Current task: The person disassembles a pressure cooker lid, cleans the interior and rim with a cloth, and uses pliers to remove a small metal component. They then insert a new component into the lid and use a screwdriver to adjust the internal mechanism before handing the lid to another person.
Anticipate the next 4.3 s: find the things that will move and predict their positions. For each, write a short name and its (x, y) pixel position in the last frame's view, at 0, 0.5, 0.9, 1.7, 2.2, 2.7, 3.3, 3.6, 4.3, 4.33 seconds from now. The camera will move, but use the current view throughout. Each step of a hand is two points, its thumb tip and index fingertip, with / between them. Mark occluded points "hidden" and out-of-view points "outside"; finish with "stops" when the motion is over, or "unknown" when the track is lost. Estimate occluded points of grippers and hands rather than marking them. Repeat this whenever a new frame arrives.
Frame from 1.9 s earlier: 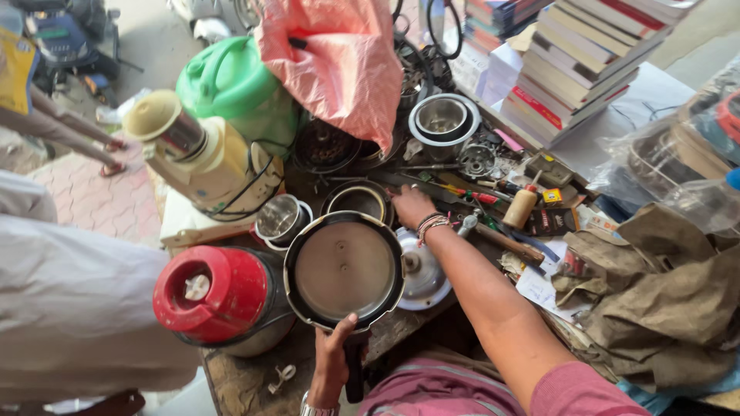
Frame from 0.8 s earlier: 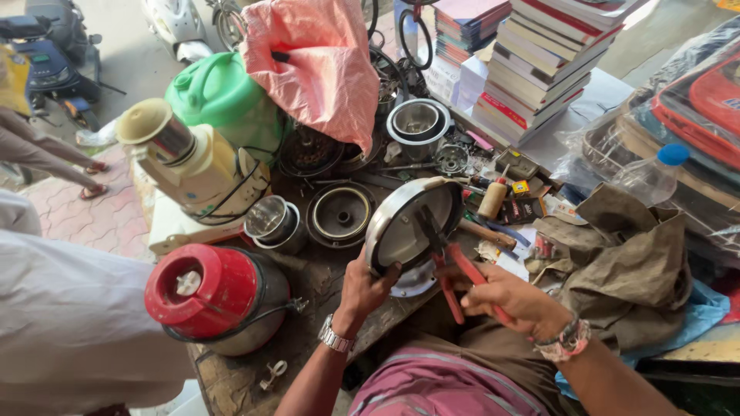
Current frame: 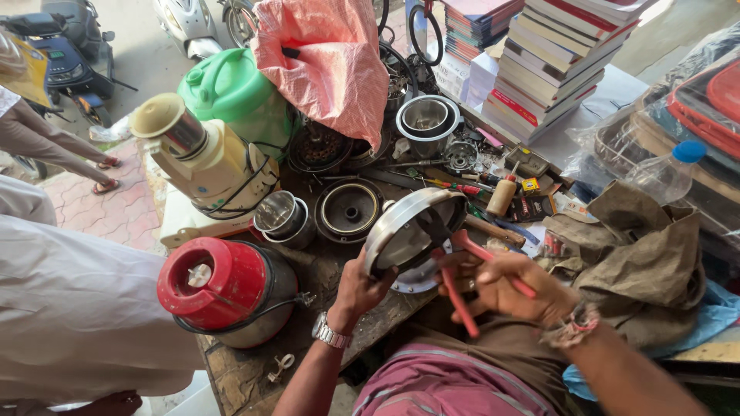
steel pressure cooker lid with black handle: (414, 232) (397, 227) (446, 267) (446, 282) (445, 280) (450, 279) (457, 274) stops
red-handled pliers: (462, 259) (505, 254) (514, 221) (472, 264) (463, 261) (469, 258) (479, 256) (477, 253) (482, 265) (483, 263)
left hand: (394, 267)/(384, 231) (404, 277)/(399, 265) (405, 272)/(410, 243) (429, 241)/(425, 238) (427, 239)/(422, 241) (432, 241)/(429, 240) (442, 237)/(437, 235) (442, 236)/(440, 235) (451, 242)/(447, 236) (450, 241)/(446, 236)
right hand: (483, 275)/(440, 254) (477, 270)/(479, 248) (487, 260)/(492, 242) (487, 282)/(476, 249) (480, 282)/(464, 245) (482, 279)/(469, 241) (485, 279)/(486, 251) (478, 275)/(465, 236) (475, 285)/(485, 279) (478, 283)/(485, 273)

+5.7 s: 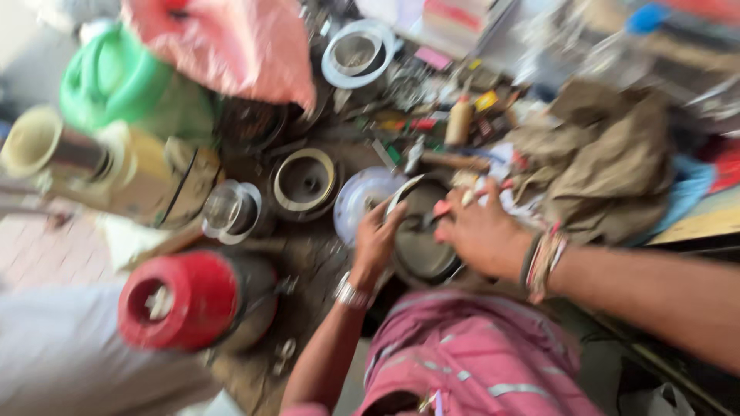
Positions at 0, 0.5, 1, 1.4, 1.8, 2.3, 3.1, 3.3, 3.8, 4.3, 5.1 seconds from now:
steel pressure cooker lid with black handle: (425, 231) (383, 243) (400, 212) (412, 190) (407, 197) (412, 202) (421, 202) stops
red-handled pliers: (449, 210) (523, 166) (523, 157) stops
left hand: (403, 206)/(404, 193) (322, 229)/(341, 220) (332, 180)/(355, 175) (380, 207)/(343, 169) (377, 212)/(347, 177) (328, 204)/(311, 181) (346, 214)/(334, 195) (364, 218)/(355, 199) (402, 224)/(400, 192) (395, 232)/(389, 206) (345, 212)/(333, 185)
right hand: (461, 243)/(449, 231) (534, 197)/(538, 166) (462, 252)/(465, 207) (455, 239)/(440, 257) (449, 242)/(430, 262) (449, 250)/(439, 263) (456, 248)/(449, 272) (456, 249)/(450, 275) (458, 251)/(447, 280) (461, 249)/(442, 281) (471, 253)/(455, 286)

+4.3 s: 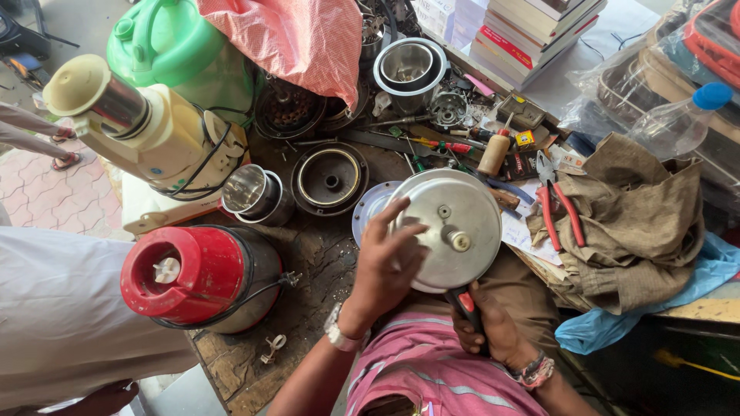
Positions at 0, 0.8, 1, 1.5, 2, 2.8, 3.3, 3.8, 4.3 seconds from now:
steel pressure cooker lid with black handle: (444, 230) (447, 231) (485, 236) (653, 265) (525, 220) (472, 227) (468, 234) (452, 239) (458, 241)
khaki cleaning cloth: (644, 214) (644, 214) (644, 214) (614, 191) (556, 147) (457, 147) (460, 144) (433, 154) (450, 200)
left hand: (423, 252)/(424, 225) (377, 221)/(369, 193) (422, 209)/(421, 195) (563, 209)/(574, 195) (504, 227)/(520, 155) (455, 153)/(451, 142) (448, 195)/(450, 173) (443, 153)/(440, 153) (419, 256)/(437, 234)
right hand: (478, 280)/(452, 308) (487, 286)/(464, 317) (525, 304)/(495, 333) (666, 350)/(615, 382) (543, 291)/(521, 299) (501, 288)/(488, 290) (504, 290)/(487, 297) (487, 296)/(475, 292) (497, 293)/(487, 305)

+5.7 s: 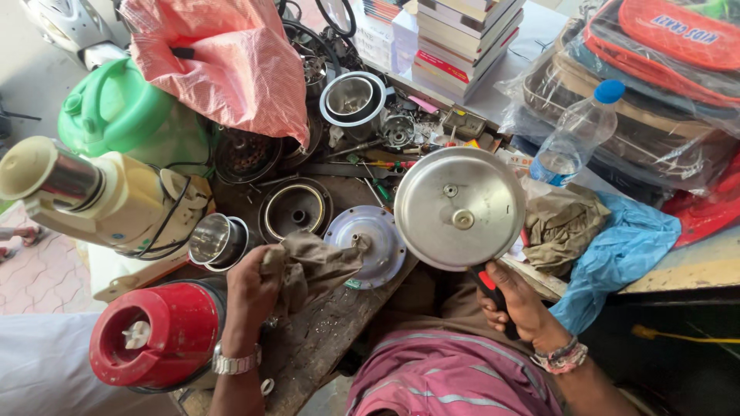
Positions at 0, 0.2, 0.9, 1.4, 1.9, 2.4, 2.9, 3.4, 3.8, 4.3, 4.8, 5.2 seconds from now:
steel pressure cooker lid with black handle: (459, 209) (450, 213) (426, 227) (433, 215) (419, 225) (390, 256) (408, 249) (423, 252) (426, 247) (428, 244) stops
red-handled pliers: (505, 211) (505, 211) (505, 211) (505, 211) (505, 211) (505, 211) (503, 196) (523, 241) (478, 285) (459, 230) (449, 230) (444, 232)
khaki cleaning cloth: (312, 266) (299, 250) (386, 178) (308, 232) (260, 290) (295, 292) stops
left hand: (280, 262)/(279, 245) (260, 220)/(258, 217) (414, 194)/(421, 166) (279, 178)/(274, 176) (311, 255)/(286, 236) (351, 238)/(361, 225) (387, 235)/(381, 214) (401, 237)/(393, 217) (403, 231)/(398, 220) (412, 220)/(399, 206) (407, 214)/(393, 202) (409, 217)/(405, 210)
right hand: (494, 266)/(475, 272) (485, 272)/(472, 273) (456, 283)/(449, 279) (470, 271)/(457, 273) (450, 287)/(457, 255) (467, 241)/(472, 218) (501, 214)/(514, 191) (510, 269)/(517, 221) (475, 313)/(469, 298) (452, 247)/(462, 225) stops

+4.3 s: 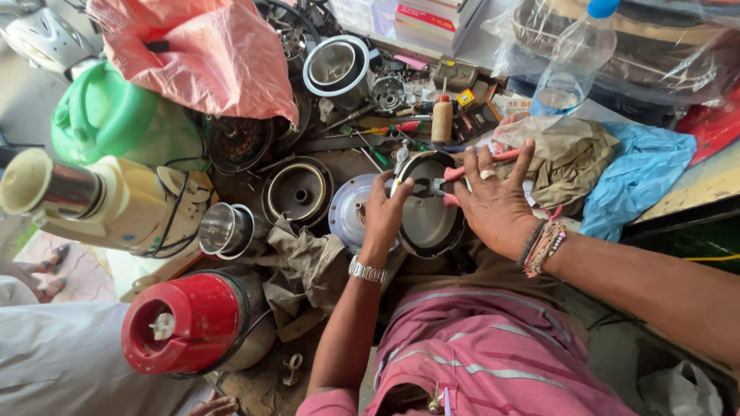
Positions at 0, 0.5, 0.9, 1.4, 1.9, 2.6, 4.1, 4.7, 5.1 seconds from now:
steel pressure cooker lid with black handle: (430, 205) (426, 202) (427, 203) (428, 205) (428, 209) (412, 210) (452, 227) (450, 225) (447, 220)
red-handled pliers: (457, 181) (445, 183) (440, 184) (454, 207) (453, 216) (496, 188) (518, 176) stops
left hand: (410, 182)/(395, 171) (403, 177)/(389, 169) (407, 181)/(401, 174) (403, 183)/(402, 177) (403, 191)/(399, 184) (363, 195)/(369, 190) (392, 215)/(415, 206) (389, 215)/(414, 205) (385, 210)/(410, 201)
right hand: (454, 203)/(462, 179) (452, 203)/(458, 180) (453, 205)/(460, 182) (466, 226)/(446, 212) (457, 224)/(445, 229) (529, 220)/(501, 194) (430, 230)/(417, 224) (423, 225)/(415, 214) (425, 219)/(418, 208)

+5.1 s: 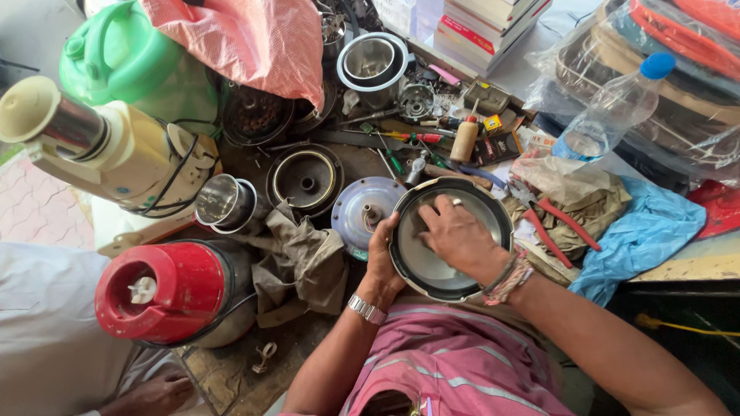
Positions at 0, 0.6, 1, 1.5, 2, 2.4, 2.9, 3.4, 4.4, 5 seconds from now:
steel pressure cooker lid with black handle: (451, 239) (446, 234) (441, 231) (443, 219) (461, 236) (506, 230) (488, 233) (480, 237) (478, 231) (423, 151)
small metal safety valve: hidden hidden hidden hidden hidden (358, 183) (332, 174) (325, 175) hidden hidden
left hand: (392, 216)/(418, 213) (391, 214)/(413, 213) (386, 213)/(409, 211) (388, 202)/(416, 201) (397, 201)/(419, 206) (307, 171)/(353, 156) (327, 180)/(332, 161) (315, 177)/(328, 160) (306, 150)/(269, 145) (352, 228)/(311, 206)
right hand: (430, 234)/(425, 222) (428, 228)/(416, 215) (425, 222)/(420, 212) (477, 187)/(482, 182) (494, 292)/(487, 287) (536, 286)/(525, 271) (519, 285)/(510, 263) (508, 287)/(503, 262) (505, 278)/(499, 258) (440, 189)/(441, 189)

